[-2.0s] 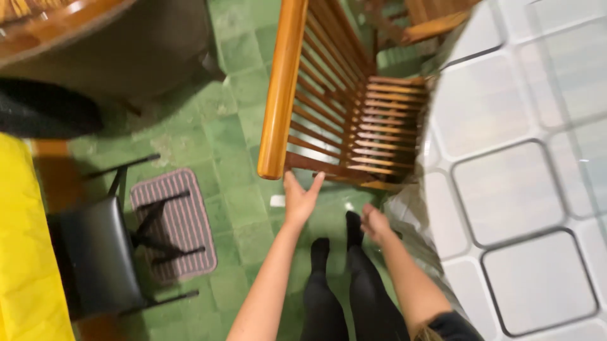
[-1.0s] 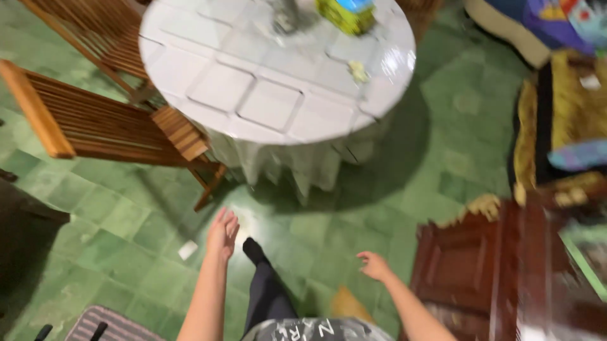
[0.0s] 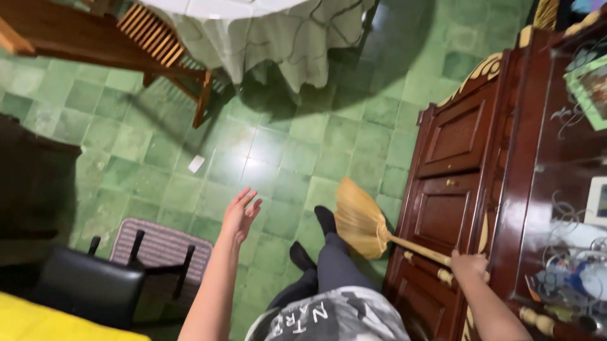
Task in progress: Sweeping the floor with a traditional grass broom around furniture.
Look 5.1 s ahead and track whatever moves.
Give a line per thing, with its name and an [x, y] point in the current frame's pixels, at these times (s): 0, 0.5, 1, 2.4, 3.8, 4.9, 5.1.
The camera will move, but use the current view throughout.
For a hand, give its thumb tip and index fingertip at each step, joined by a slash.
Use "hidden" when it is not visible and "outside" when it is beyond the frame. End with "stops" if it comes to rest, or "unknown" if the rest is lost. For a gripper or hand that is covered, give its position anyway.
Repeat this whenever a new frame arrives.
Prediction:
grass broom with wooden handle: [394, 239] [366, 260] [355, 184] [331, 82] [174, 215] [26, 133] [93, 156]
left hand: [249, 195]/[248, 187] [240, 210]/[237, 198] [240, 195]/[233, 185] [269, 155]/[263, 156] [172, 226]/[172, 227] [123, 183]/[129, 188] [118, 180]/[124, 184]
right hand: [457, 268]/[458, 260] [382, 273]/[390, 278] [394, 221]/[400, 226] [433, 101]/[429, 106] [254, 177]/[262, 183] [161, 105]/[166, 109] [183, 131]/[187, 138]

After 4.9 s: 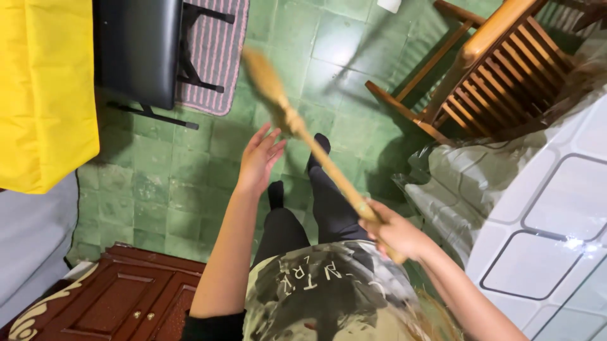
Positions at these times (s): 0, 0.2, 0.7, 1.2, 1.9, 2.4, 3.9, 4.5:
grass broom with wooden handle: [313, 145] [296, 143] [357, 29] [252, 19] outside outside outside outside
left hand: [270, 136]/[269, 124] [274, 130]/[273, 118] [256, 113]/[256, 102] [236, 36]/[239, 28] outside outside/[183, 1] outside outside
right hand: [363, 220]/[365, 197] [343, 179]/[336, 177] [363, 105]/[371, 87] [312, 73]/[311, 69] [250, 5]/outside outside [296, 8]/[295, 14] [333, 21]/[348, 15]

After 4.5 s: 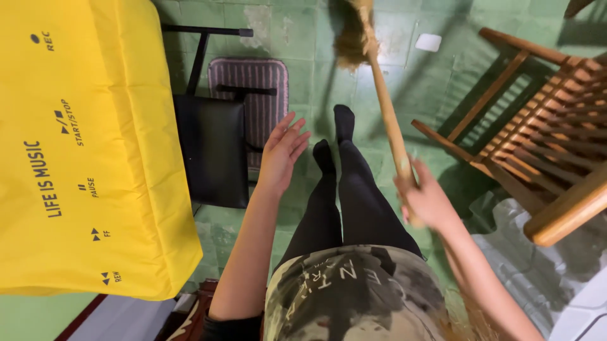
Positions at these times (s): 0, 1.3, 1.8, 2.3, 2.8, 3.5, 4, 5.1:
grass broom with wooden handle: [377, 78] outside [211, 27] [285, 29] [314, 78] [415, 85] [367, 249] outside
left hand: [292, 130]/[292, 115] [240, 132]/[241, 124] [237, 127]/[238, 118] [238, 92]/[239, 79] [287, 60]/[290, 41] [339, 38]/[344, 15] outside outside
right hand: [395, 179]/[405, 156] [244, 14]/[246, 23] [268, 85]/[266, 90] [322, 74]/[320, 76] [347, 169]/[344, 165] [412, 196]/[426, 183] [362, 304]/[356, 323] [501, 58]/[487, 59]

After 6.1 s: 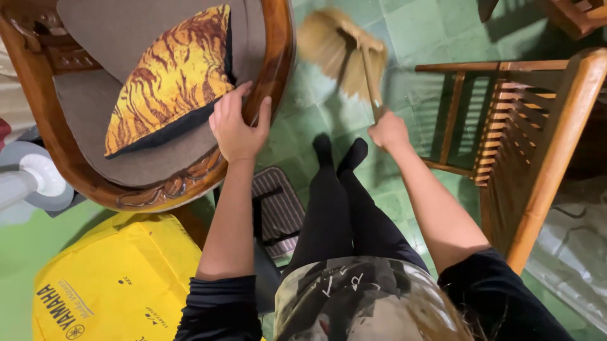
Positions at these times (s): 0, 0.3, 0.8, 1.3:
grass broom with wooden handle: [366, 59] [386, 69] [399, 124] outside
left hand: [267, 99]/[249, 84] [252, 88]/[235, 76] [326, 28]/[317, 10] [292, 17]/[285, 8]
right hand: [375, 129]/[381, 116] [407, 202]/[417, 178] [414, 165]/[420, 167] outside

